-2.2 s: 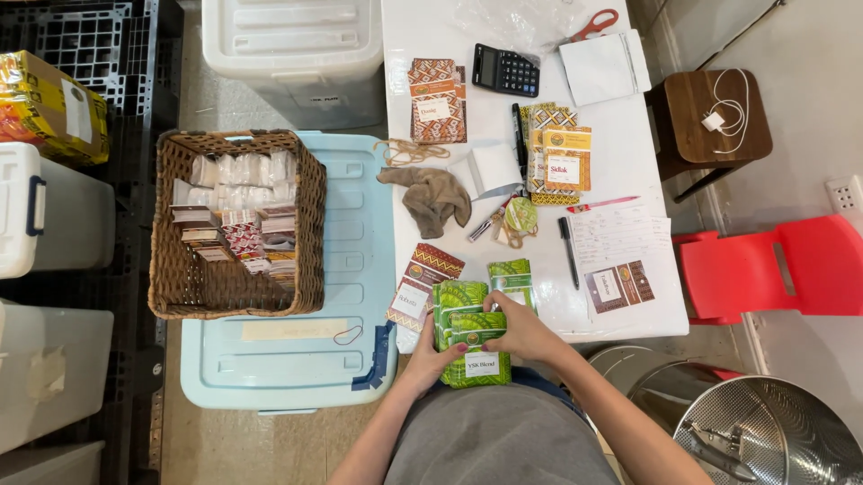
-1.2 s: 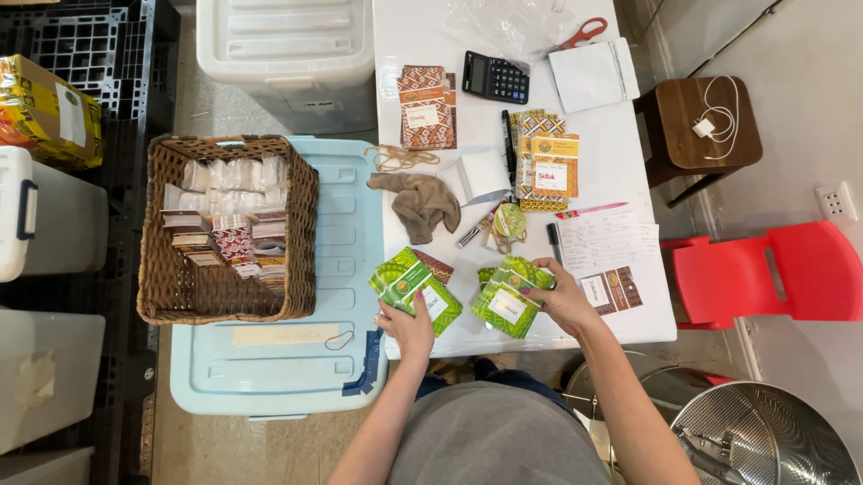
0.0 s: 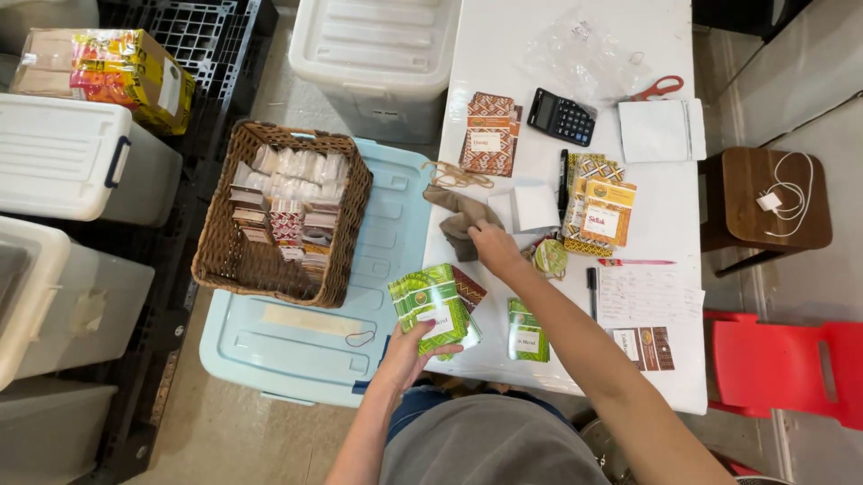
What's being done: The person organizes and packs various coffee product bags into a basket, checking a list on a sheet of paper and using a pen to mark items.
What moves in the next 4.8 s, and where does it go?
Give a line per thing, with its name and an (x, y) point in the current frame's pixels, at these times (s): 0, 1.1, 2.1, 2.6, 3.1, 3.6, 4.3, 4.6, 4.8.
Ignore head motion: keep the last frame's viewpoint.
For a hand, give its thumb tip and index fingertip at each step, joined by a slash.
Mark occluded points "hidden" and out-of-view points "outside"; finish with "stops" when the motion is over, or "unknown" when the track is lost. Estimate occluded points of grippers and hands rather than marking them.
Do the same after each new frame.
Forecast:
stack of green coffee bags: (431, 309) (485, 321) (503, 316) (490, 310) (487, 305) (490, 311) (491, 311) (484, 310) (476, 305)
small bunch of green coffee bags: hidden (542, 311) (548, 317) (550, 326) (562, 304) (547, 323) (548, 326) (551, 330) (567, 308)
left hand: (433, 321)/(432, 302) (492, 335)/(493, 314) (516, 331)/(513, 309) (493, 326)/(493, 302) (491, 313)/(491, 295) (490, 325)/(493, 307) (490, 321)/(492, 309) (474, 327)/(473, 315) (469, 319)/(472, 304)
right hand: (479, 241)/(477, 239) (535, 310)/(525, 301) (529, 314)/(548, 326) (541, 318)/(533, 305) (563, 309)/(559, 309) (540, 309)/(545, 313) (531, 313)/(529, 318) (540, 312)/(536, 314) (571, 311)/(569, 308)

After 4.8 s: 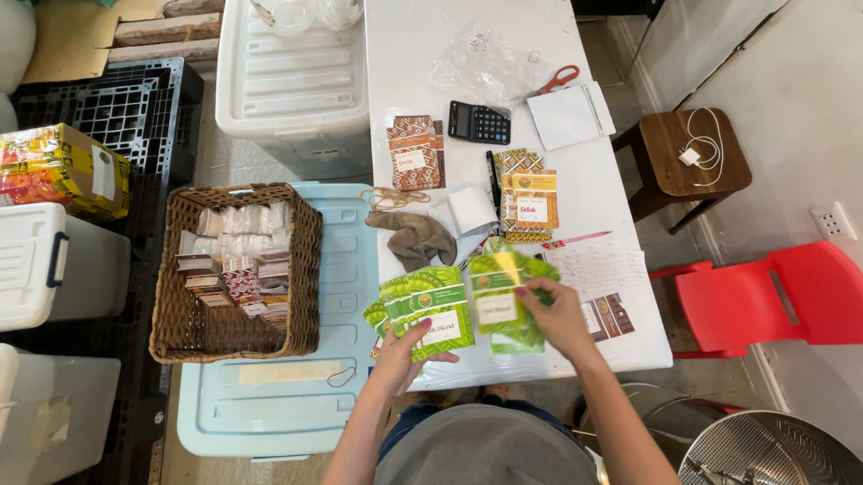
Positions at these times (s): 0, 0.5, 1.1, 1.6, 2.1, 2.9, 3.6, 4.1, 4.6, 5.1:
stack of green coffee bags: (429, 314) (441, 319) (441, 318) (440, 321) (437, 317) (445, 319) (472, 303) (480, 330) (409, 322) (378, 324)
small bunch of green coffee bags: (510, 296) (497, 318) (509, 316) (502, 324) (526, 297) (502, 328) (512, 339) (524, 362) (505, 323) (511, 329)
left hand: (424, 329)/(426, 314) (448, 326)/(445, 314) (449, 329)/(432, 315) (445, 326)/(406, 336) (433, 321)/(434, 312) (455, 319)/(451, 305) (478, 323)/(472, 309) (495, 345)/(501, 342) (410, 330)/(420, 310) (375, 332)/(386, 312)
right hand: (513, 299)/(512, 296) (473, 310)/(494, 323) (507, 307)/(488, 298) (483, 313)/(482, 308) (536, 294)/(540, 300) (486, 315)/(499, 325) (513, 328)/(518, 291) (528, 355)/(526, 322) (503, 295)/(512, 260) (433, 245)/(427, 245)

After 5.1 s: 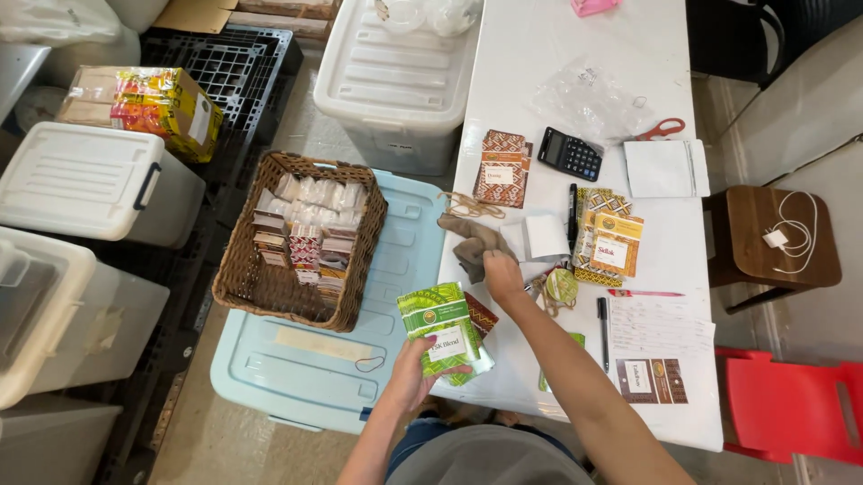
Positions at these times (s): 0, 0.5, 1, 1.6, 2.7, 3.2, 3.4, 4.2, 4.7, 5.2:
stack of green coffee bags: (440, 330) (471, 326) (483, 328) (490, 331) (504, 347) (494, 333) (490, 333) (487, 339) (488, 342) (481, 334)
small bunch of green coffee bags: hidden hidden (581, 307) (554, 328) (564, 365) (570, 334) (563, 346) (543, 348) (539, 354) (554, 343)
left hand: (437, 337)/(449, 321) (478, 337)/(482, 319) (487, 339)/(494, 324) (497, 341)/(463, 326) (515, 355)/(508, 338) (495, 342)/(493, 333) (492, 343)/(459, 330) (503, 349)/(503, 332) (498, 349)/(491, 340) (484, 341)/(480, 339)
right hand: (495, 266)/(488, 264) (492, 309)/(501, 317) (602, 318)/(596, 291) (574, 325)/(566, 310) (534, 342)/(540, 352) (587, 330)/(580, 307) (578, 338)/(554, 329) (513, 342)/(525, 335) (519, 341)/(534, 358) (564, 339)/(567, 351)

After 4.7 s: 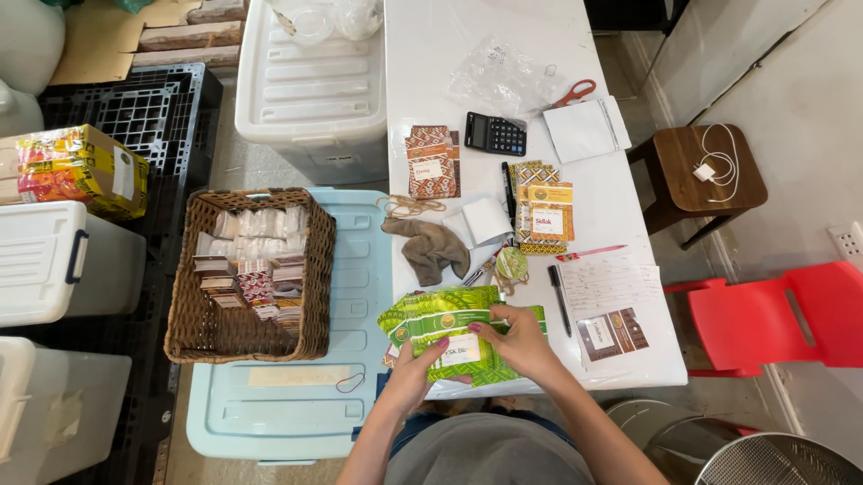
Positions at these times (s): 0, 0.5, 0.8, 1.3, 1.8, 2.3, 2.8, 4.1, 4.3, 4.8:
stack of green coffee bags: (438, 334) (430, 328) (440, 330) (429, 336) (439, 331) (435, 336) (438, 328) (448, 332) (439, 333) (426, 308)
small bunch of green coffee bags: (491, 333) (504, 319) (507, 326) (492, 337) (513, 327) (494, 337) (534, 314) (514, 334) (501, 334) (493, 352)
left hand: (448, 339)/(443, 331) (433, 334)/(431, 333) (445, 338)/(437, 324) (440, 336)/(425, 338) (441, 334)/(434, 331) (445, 338)/(431, 339) (432, 331)/(435, 330) (455, 331)/(447, 331) (449, 329)/(427, 333) (439, 322)/(445, 317)
right hand: (470, 326)/(487, 338) (513, 312)/(517, 324) (517, 319)/(492, 305) (486, 324)/(486, 325) (524, 321)/(499, 298) (484, 324)/(489, 334) (543, 302)/(556, 267) (481, 329)/(497, 335) (488, 327)/(502, 333) (479, 358)/(510, 288)

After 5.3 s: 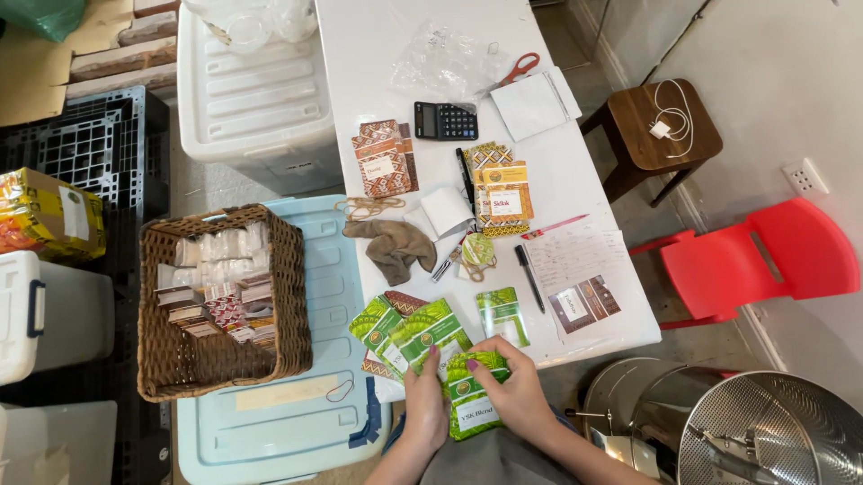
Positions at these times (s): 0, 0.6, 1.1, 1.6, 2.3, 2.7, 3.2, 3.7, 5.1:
stack of green coffee bags: (430, 337) (402, 322) (395, 330) (377, 331) (388, 322) (395, 318) (402, 331) (412, 332) (411, 334)
small bunch of green coffee bags: (476, 393) (486, 330) (488, 333) (488, 342) stops
small bunch of green coffee bags: hidden hidden hidden hidden (437, 304) (469, 292) (448, 316) (462, 322) (458, 323)
left hand: (434, 348)/(429, 349) (396, 324)/(398, 327) (396, 332)/(389, 324) (376, 330)/(382, 319) (397, 321)/(396, 318) (393, 321)/(389, 324) (410, 329)/(414, 317) (420, 333)/(423, 327) (411, 329)/(412, 336)
right hand: (471, 362)/(470, 357) (487, 321)/(492, 296) (473, 311)/(482, 275) (420, 260)/(414, 256) (447, 286)/(448, 297) (476, 271)/(484, 243) (453, 302)/(455, 308) (439, 317)/(450, 316) (441, 318)/(450, 320)

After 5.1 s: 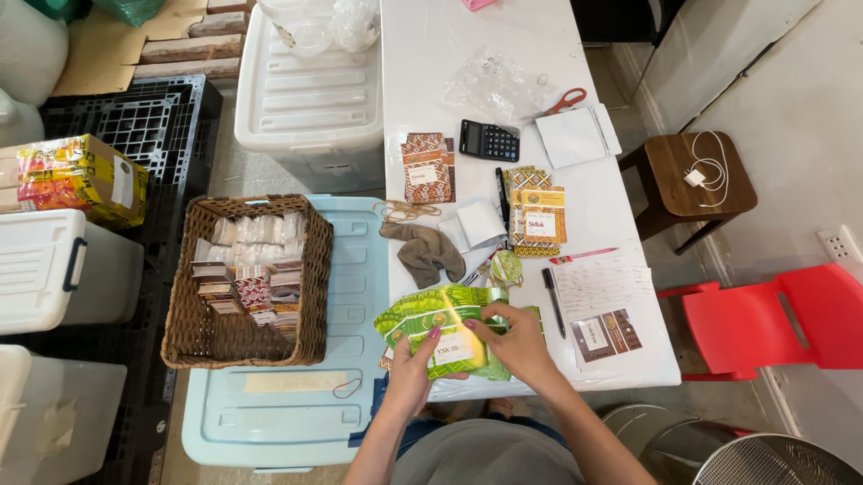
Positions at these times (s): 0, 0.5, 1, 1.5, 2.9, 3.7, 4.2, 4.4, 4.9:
stack of green coffee bags: (437, 334) (434, 330) (443, 330) (434, 322) (426, 324) (434, 330) (449, 335) (448, 336) (411, 316)
small bunch of green coffee bags: (484, 330) (490, 327) (491, 331) (520, 312) (517, 307) (497, 326) (507, 331) (505, 333) (495, 341)
left hand: (439, 329)/(437, 336) (433, 326)/(426, 326) (437, 323)/(445, 324) (422, 320)/(438, 319) (421, 325)/(433, 319) (432, 326)/(450, 329) (445, 324)/(451, 344) (442, 326)/(451, 339) (403, 324)/(417, 321)
right hand: (468, 322)/(476, 326) (495, 321)/(474, 303) (484, 314)/(496, 330) (533, 313)/(520, 273) (527, 305)/(530, 296) (488, 320)/(486, 320) (503, 319)/(486, 308) (480, 326)/(486, 333) (492, 341)/(532, 272)

